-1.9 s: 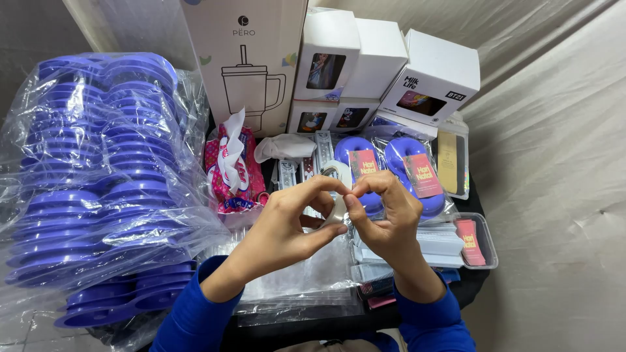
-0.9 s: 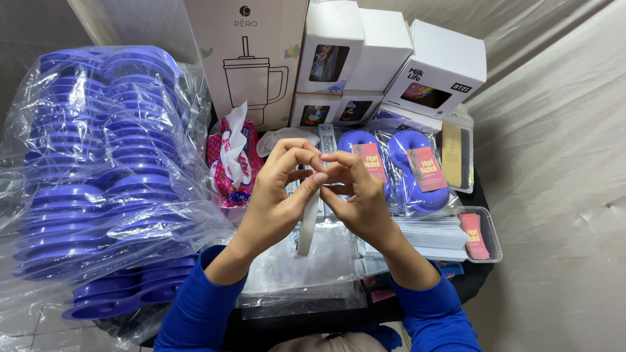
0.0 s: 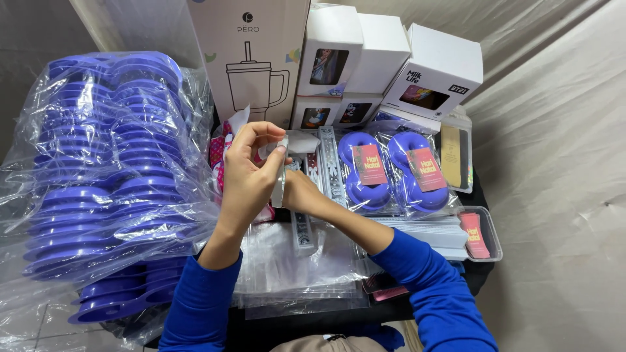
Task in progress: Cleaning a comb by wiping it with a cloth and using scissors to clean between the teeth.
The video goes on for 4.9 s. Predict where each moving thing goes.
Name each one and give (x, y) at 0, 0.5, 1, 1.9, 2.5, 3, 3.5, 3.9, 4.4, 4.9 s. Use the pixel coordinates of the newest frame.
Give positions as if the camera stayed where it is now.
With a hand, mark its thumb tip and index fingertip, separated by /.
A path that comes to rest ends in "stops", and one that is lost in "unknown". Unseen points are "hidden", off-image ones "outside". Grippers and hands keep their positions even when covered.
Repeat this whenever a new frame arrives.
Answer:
small black-handled scissors: hidden (312, 193) (315, 197) (320, 184) (294, 175) (321, 173) (373, 170) (346, 186) (346, 193) (343, 195)
left hand: (283, 147)/(282, 133) (289, 155)/(290, 139) (292, 155)/(293, 139) (281, 138)/(282, 137) (277, 146)/(275, 144) (288, 148)/(286, 143) (296, 154)/(296, 150) (310, 176)/(313, 164) (318, 195)/(324, 181) (317, 198)/(325, 185)
right hand: (266, 198)/(276, 191) (319, 196)/(316, 202) (314, 211)/(312, 209) (321, 172)/(315, 199) (285, 187)/(288, 170) (274, 169)/(277, 160) (349, 196)/(353, 170) (340, 226)/(348, 196) (344, 234)/(350, 206) (345, 238)/(350, 209)

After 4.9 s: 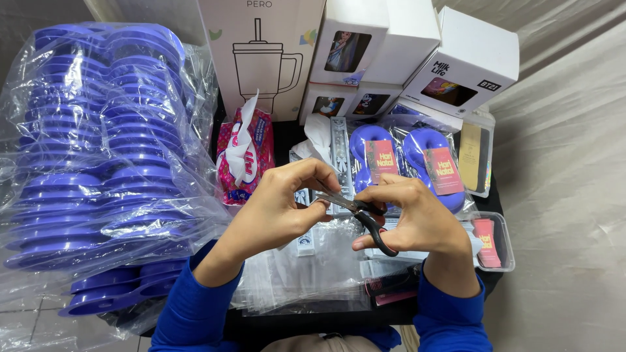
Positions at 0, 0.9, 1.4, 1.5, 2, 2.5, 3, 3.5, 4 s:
small black-handled scissors: (357, 208) (356, 208) (355, 208) (354, 206) (370, 174) (347, 182) (350, 191) stops
long narrow blue patterned box: (303, 211) (303, 211) (303, 211) (303, 211) (303, 211) (303, 211) (303, 211) (310, 218) (314, 190)
left hand: (326, 203)/(335, 190) (324, 203)/(334, 190) (320, 207)/(332, 193) (321, 203)/(332, 181) (299, 185)/(318, 154) (270, 178)/(287, 149) (266, 181)/(284, 151) (290, 151)/(297, 124) (324, 165)/(296, 99)
right hand: (352, 247)/(360, 216) (352, 245)/(359, 218) (352, 242)/(359, 217) (353, 240)/(359, 214) (364, 200)/(376, 167) (347, 187)/(361, 178) (306, 193)/(310, 192) (291, 184)/(301, 174) (307, 194)/(333, 163)

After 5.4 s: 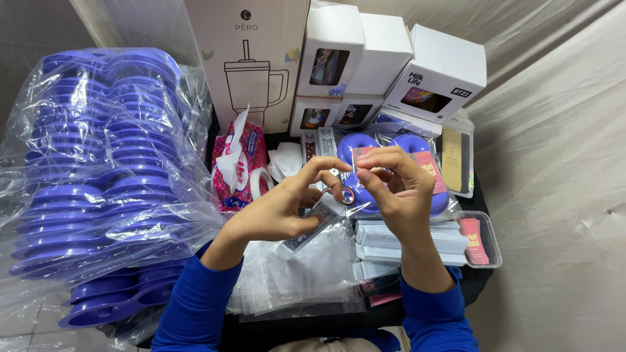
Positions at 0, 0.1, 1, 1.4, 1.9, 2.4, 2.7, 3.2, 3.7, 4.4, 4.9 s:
long narrow blue patterned box: (313, 221) (313, 221) (316, 219) (318, 229) (325, 257) (322, 228) (298, 208) (318, 188) (328, 188) (330, 174) (318, 166)
left hand: (318, 220)/(348, 169) (319, 221)/(349, 171) (322, 213)/(335, 169) (325, 239)/(317, 218) (330, 265)/(325, 257) (314, 231)/(318, 231) (234, 202)/(231, 195) (272, 178)/(255, 155) (350, 211)/(323, 165) (336, 195)/(335, 179) (336, 199)/(336, 180)
right hand: (358, 169)/(361, 164) (353, 174)/(358, 168) (369, 184)/(364, 186) (348, 217)/(347, 215) (345, 239)/(345, 240) (344, 227)/(346, 208) (318, 239)/(331, 172) (362, 196)/(406, 159) (324, 212)/(378, 165) (357, 181)/(357, 185) (346, 194)/(348, 196)

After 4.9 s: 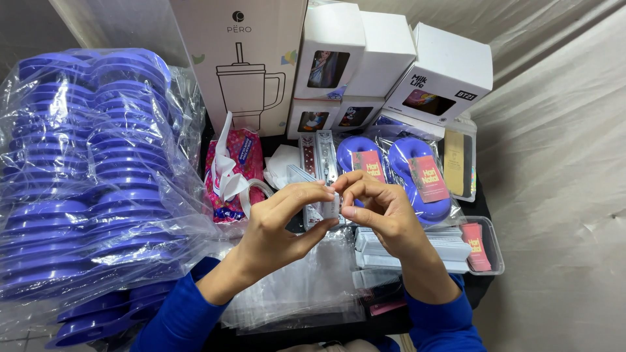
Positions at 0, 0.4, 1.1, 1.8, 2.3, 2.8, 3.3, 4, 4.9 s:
long narrow blue patterned box: (315, 188) (312, 184) (309, 181) (307, 178) (309, 177) (316, 184) (313, 185) (324, 199) (322, 212)
left hand: (334, 217)/(335, 199) (334, 219)/(338, 203) (333, 220)/(339, 205) (336, 217)/(343, 208) (336, 219)/(343, 220) (342, 227)/(348, 227) (342, 227)/(347, 229) (343, 239)/(342, 236) (323, 203)/(312, 188)
right hand: (344, 210)/(347, 211) (343, 212)/(346, 211) (343, 214)/(347, 214) (339, 208)/(347, 209) (342, 211)/(349, 210) (347, 217)/(347, 217) (346, 216)/(345, 218) (343, 224)/(359, 205) (339, 197)/(344, 177)

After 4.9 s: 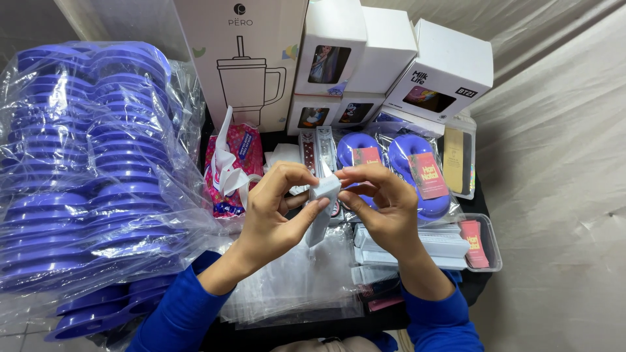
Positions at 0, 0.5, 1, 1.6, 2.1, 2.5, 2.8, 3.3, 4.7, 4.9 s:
left hand: (323, 198)/(312, 183) (321, 190)/(321, 181) (324, 200)/(335, 205) (316, 210)/(330, 213) (316, 211)/(330, 212) (312, 213)/(331, 217) (314, 216)/(333, 217) (317, 216)/(332, 218) (316, 221)/(320, 200) (318, 221)/(322, 202)
right hand: (339, 192)/(345, 172) (335, 192)/(332, 186) (341, 204)/(341, 205) (336, 212)/(330, 213) (334, 214)/(338, 217) (334, 214)/(338, 220) (332, 216)/(337, 221) (333, 216)/(337, 221) (334, 217)/(323, 211) (334, 214)/(325, 212)

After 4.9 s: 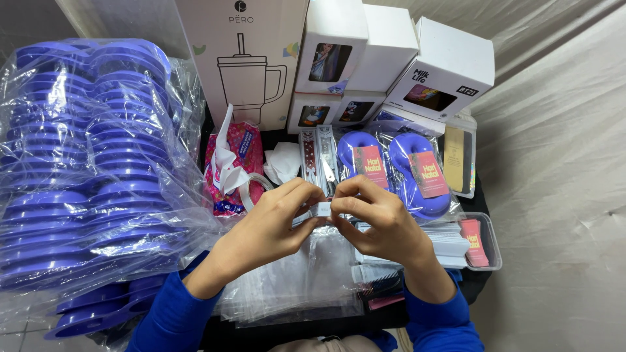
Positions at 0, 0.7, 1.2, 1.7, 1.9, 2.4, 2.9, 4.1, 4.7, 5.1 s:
long narrow blue patterned box: (321, 209) (324, 206) (313, 200) (289, 161) (284, 158) (306, 157) (365, 165) (331, 173) (340, 167) (312, 170)
left hand: (318, 220)/(322, 201) (318, 208)/(326, 198) (311, 199)/(320, 176) (205, 150)/(197, 115) (228, 146)/(205, 116) (241, 156)/(217, 127) (321, 209)/(320, 155) (340, 219)/(312, 144) (319, 202)/(301, 145) (324, 227)/(313, 184)
right hand: (334, 213)/(325, 211) (336, 209)/(328, 206) (330, 208)/(340, 173) (328, 205)/(334, 172) (326, 209)/(329, 159) (364, 184)/(392, 152) (443, 145)/(447, 130) (338, 181)/(362, 124) (352, 149)/(357, 128) (318, 154)/(316, 134)

